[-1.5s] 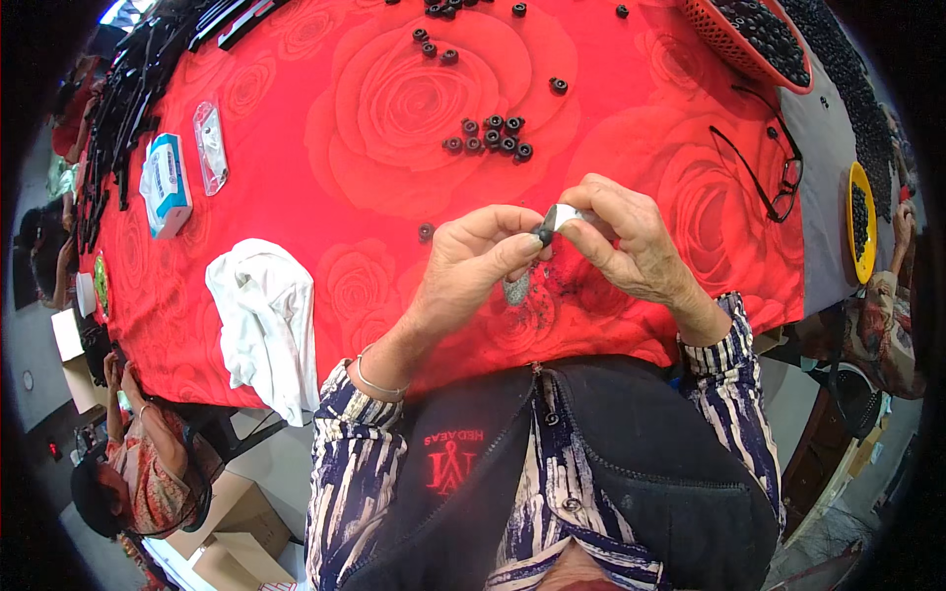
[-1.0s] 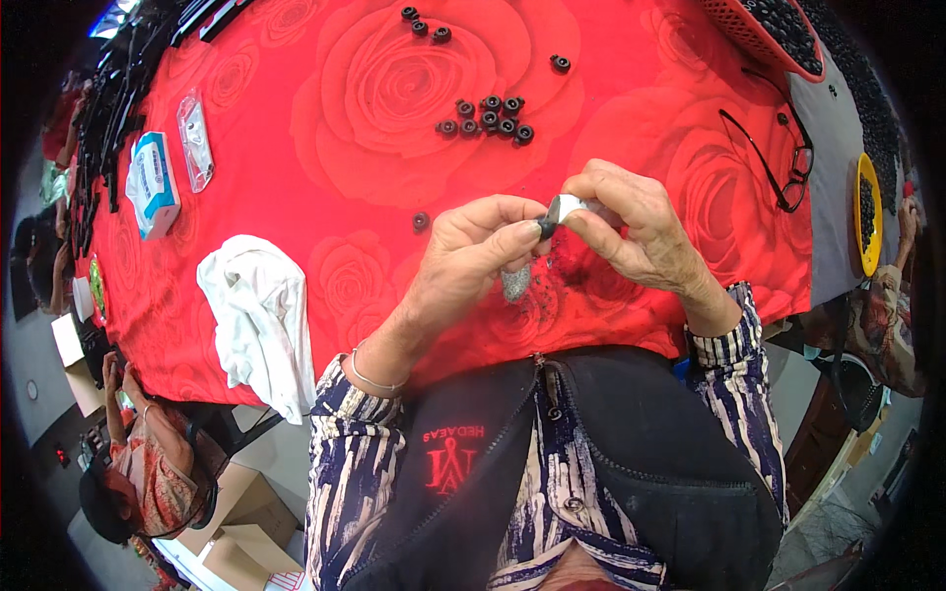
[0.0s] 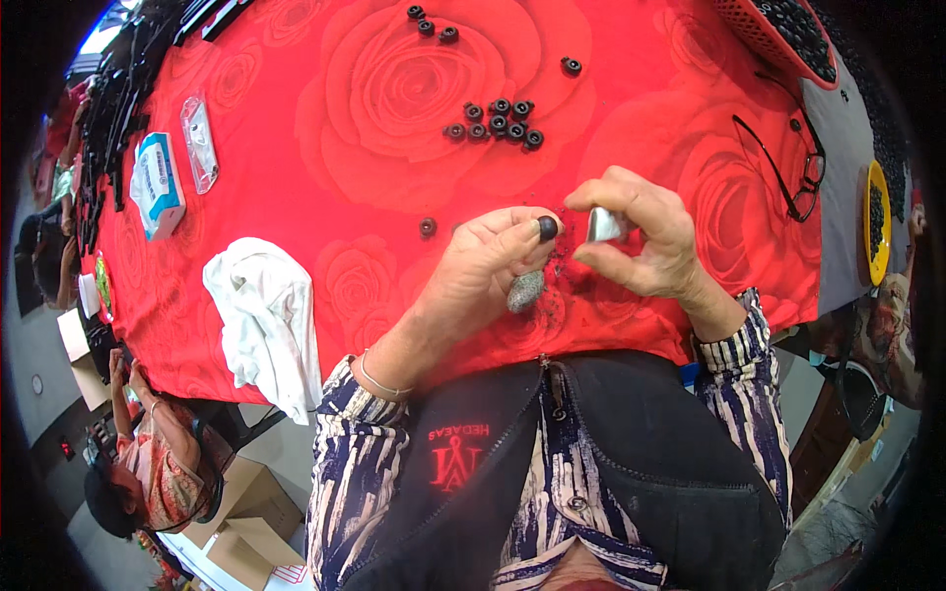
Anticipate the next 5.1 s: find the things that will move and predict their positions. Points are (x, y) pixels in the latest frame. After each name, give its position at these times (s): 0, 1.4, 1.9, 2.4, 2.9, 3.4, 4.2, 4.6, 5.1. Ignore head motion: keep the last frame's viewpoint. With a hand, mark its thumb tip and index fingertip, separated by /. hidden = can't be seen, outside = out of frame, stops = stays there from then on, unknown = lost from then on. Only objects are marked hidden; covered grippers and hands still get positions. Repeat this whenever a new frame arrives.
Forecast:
small trimming knife with white-wrapped handle: (606, 225) (587, 238) (587, 214) (589, 203) (586, 242) (593, 194) (583, 202) stops
small round black plastic part: (547, 228) (433, 194) stops
small round black plastic part: (455, 131) (455, 131) (491, 158) (556, 225) (564, 238) (556, 217) stops
left hand: (530, 223)/(555, 223) (432, 132)/(420, 119) (488, 167)/(483, 157) (545, 233)/(545, 210) (548, 228)/(562, 221) (541, 225)/(556, 208) (540, 220)/(556, 206) stops
right hand: (578, 247)/(578, 207) (563, 221)/(579, 212) (573, 221)/(573, 189) (588, 222)/(583, 189) (573, 252)/(568, 216) (592, 216)/(589, 182) (584, 222)/(581, 188) stops

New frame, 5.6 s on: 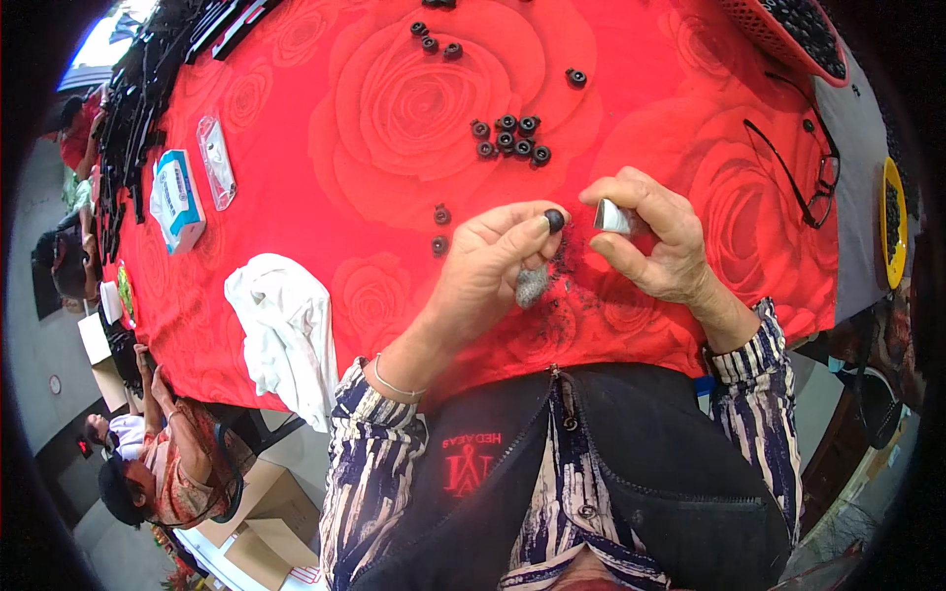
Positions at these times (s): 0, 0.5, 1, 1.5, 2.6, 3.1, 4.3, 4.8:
small trimming knife with white-wrapped handle: (613, 217) (616, 282) (586, 215) (588, 216) (582, 206) (581, 206) (596, 279) (595, 219)
small round black plastic part: (553, 220) (579, 243) (565, 234) (567, 230) hidden hidden (448, 235) (448, 235)
small round black plastic part: (486, 149) (486, 149) (486, 149) (486, 149) (486, 149) hidden hidden (563, 242)
left hand: (531, 220)/(553, 209) (563, 237)/(587, 240) (545, 228)/(565, 215) (547, 229)/(566, 216) (456, 178)/(438, 160) (494, 171)/(482, 167) (569, 277)/(577, 276) (544, 244)/(565, 230)
right hand: (593, 241)/(591, 203) (588, 260)/(591, 233) (589, 234)/(581, 200) (590, 234)/(585, 203) (584, 223)/(579, 198) (580, 226)/(580, 197) (584, 293)/(575, 262) (595, 239)/(587, 204)

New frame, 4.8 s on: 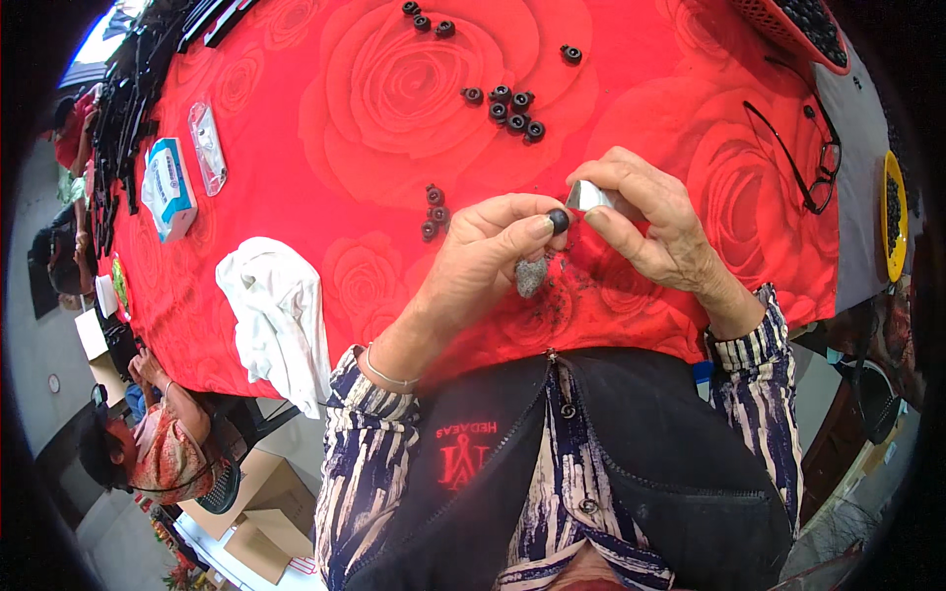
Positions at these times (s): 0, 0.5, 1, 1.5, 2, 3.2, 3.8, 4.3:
small trimming knife with white-wrapped handle: (590, 197) (583, 199) (583, 200) (579, 199) (593, 212) (586, 193) (581, 198) (560, 251)
small round black plastic part: (557, 220) (558, 219) (558, 215) (554, 213) (532, 195) (564, 218) (560, 214) (518, 182)
left hand: (538, 222)/(559, 208) (539, 219)/(557, 203) (538, 219)/(558, 206) (538, 217)/(556, 206) (517, 193)/(541, 187) (544, 212)/(562, 206) (540, 211)/(557, 201) (503, 189)/(533, 184)
right hand: (590, 217)/(582, 181) (585, 218)/(578, 187) (585, 220)/(578, 190) (583, 219)/(578, 188) (584, 244)/(577, 212) (589, 212)/(583, 179) (585, 213)/(580, 186) (576, 240)/(570, 213)

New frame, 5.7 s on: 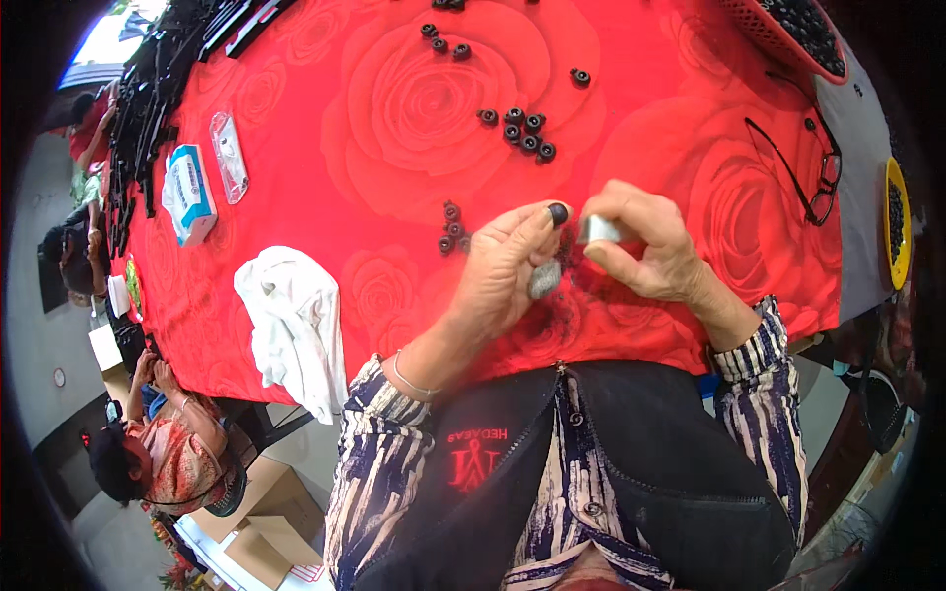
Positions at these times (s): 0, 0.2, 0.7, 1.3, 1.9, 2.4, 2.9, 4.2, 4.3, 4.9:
small trimming knife with white-wrapped handle: (600, 229) (605, 250) (612, 310) (607, 229) (615, 216) (630, 190) (611, 259) (594, 222) stops
small round black plastic part: (557, 214) (586, 244) (569, 267) (484, 255) (412, 247) stops
small round black plastic part: (545, 151) (545, 151) (545, 151) (545, 151) (557, 175) (567, 196) (586, 254) (570, 241) stops
left hand: (539, 207)/(561, 207) (570, 230)/(583, 243) (545, 255)/(562, 258) (478, 193)/(464, 173) (554, 174)/(550, 155) (557, 201)/(566, 187) (563, 248)/(578, 249) (564, 255)/(569, 232) (564, 255)/(569, 232) (561, 247)/(569, 230)
right hand: (577, 266)/(580, 236) (586, 259)/(580, 223) (572, 280)/(585, 263) (583, 219)/(593, 211) (592, 206)/(599, 194) (602, 209)/(606, 178) (594, 266)/(586, 238) (597, 239)/(590, 210) stops

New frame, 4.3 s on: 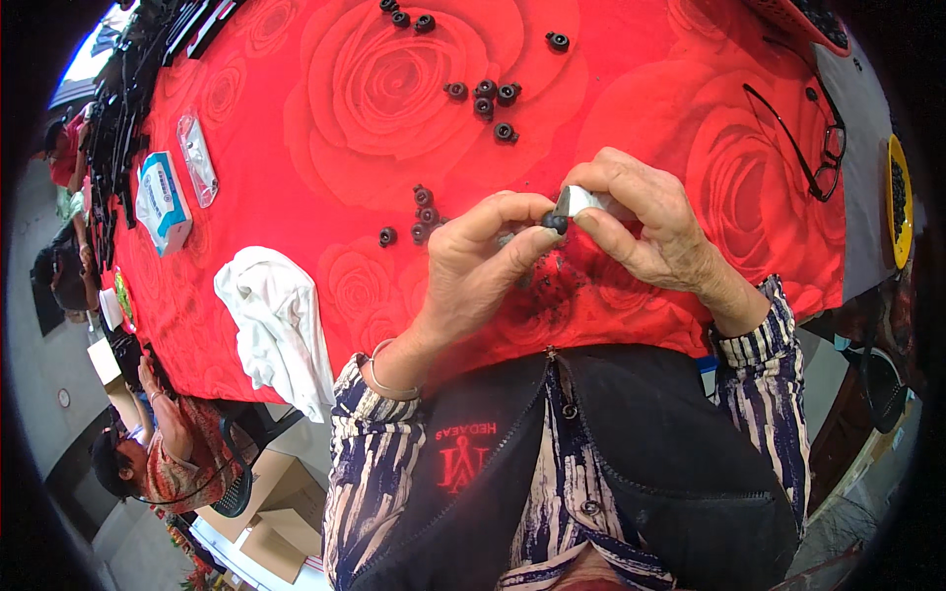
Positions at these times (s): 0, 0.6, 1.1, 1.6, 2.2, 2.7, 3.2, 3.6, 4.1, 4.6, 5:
small trimming knife with white-wrapped handle: (579, 201) (577, 200) (574, 201) (581, 213) (625, 209) (610, 269) (602, 194) (582, 200) (578, 200) (578, 200) (606, 212)
small round black plastic part: (554, 223) (554, 218) (553, 218) (561, 228) (539, 205) (570, 232) (558, 221) (560, 219) (558, 218) (553, 216) (565, 218)
left hand: (549, 237)/(554, 213) (545, 229)/(554, 210) (544, 224)/(554, 216) (547, 226)/(559, 217) (519, 208)/(546, 200) (555, 223)/(578, 229) (542, 218)/(559, 209) (541, 217)/(558, 206) (542, 219)/(555, 206) (540, 219)/(549, 204) (548, 209)/(567, 203)
right hand: (583, 218)/(576, 188) (581, 218)/(575, 189) (577, 218)/(572, 190) (587, 225)/(578, 202) (595, 237)/(593, 198) (576, 249)/(578, 220) (602, 214)/(589, 188) (584, 215)/(583, 188) (580, 214)/(579, 186) (578, 219)/(581, 196) (576, 242)/(583, 193)

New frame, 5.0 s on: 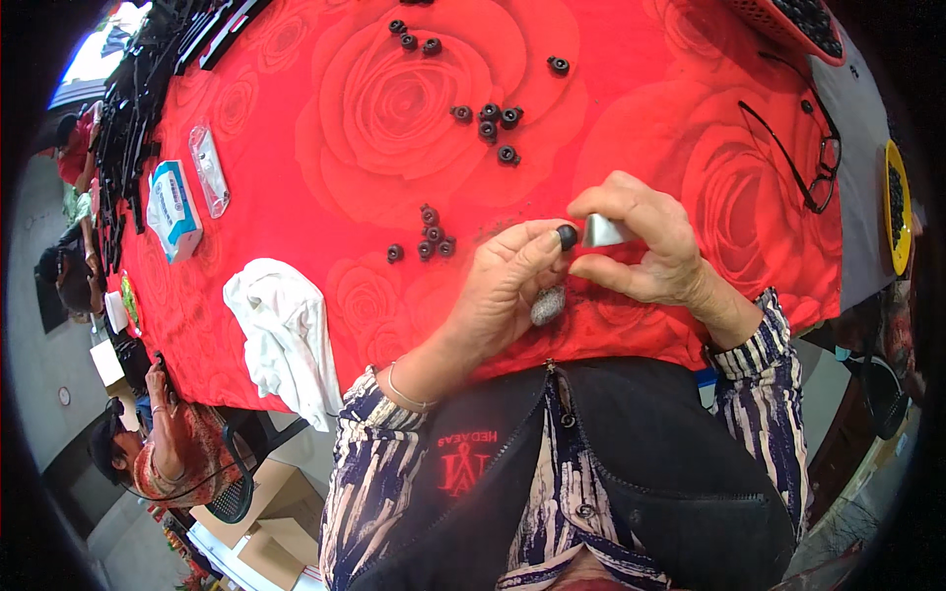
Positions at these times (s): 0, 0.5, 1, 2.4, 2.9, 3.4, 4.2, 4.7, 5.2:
small trimming knife with white-wrapped handle: (605, 230) (607, 238) (605, 271) (601, 271) (613, 282) (607, 302) (597, 272) (597, 247) (604, 238)
small round black plastic part: (566, 236) (569, 243) (576, 263) (565, 257) (576, 259) (575, 260) (429, 230) hidden hidden
small round black plastic part: (507, 155) (507, 155) (507, 155) (507, 155) (507, 155) (507, 155) (507, 155) (507, 155) (527, 172)
left hand: (550, 228)/(568, 222) (548, 244)/(564, 236) (555, 246)/(580, 264) (555, 258)/(562, 251) (561, 256)/(575, 258) (563, 257)/(577, 259) (429, 237)/(421, 227) (482, 186)/(452, 166) (515, 169)/(512, 154)
right hand: (576, 260)/(582, 213) (582, 262)/(581, 227) (585, 277)/(578, 246) (575, 277)/(567, 240) (577, 272)/(569, 236) (576, 271)/(580, 243) (568, 252)/(583, 239) (572, 233)/(585, 221) (576, 228)/(587, 214)

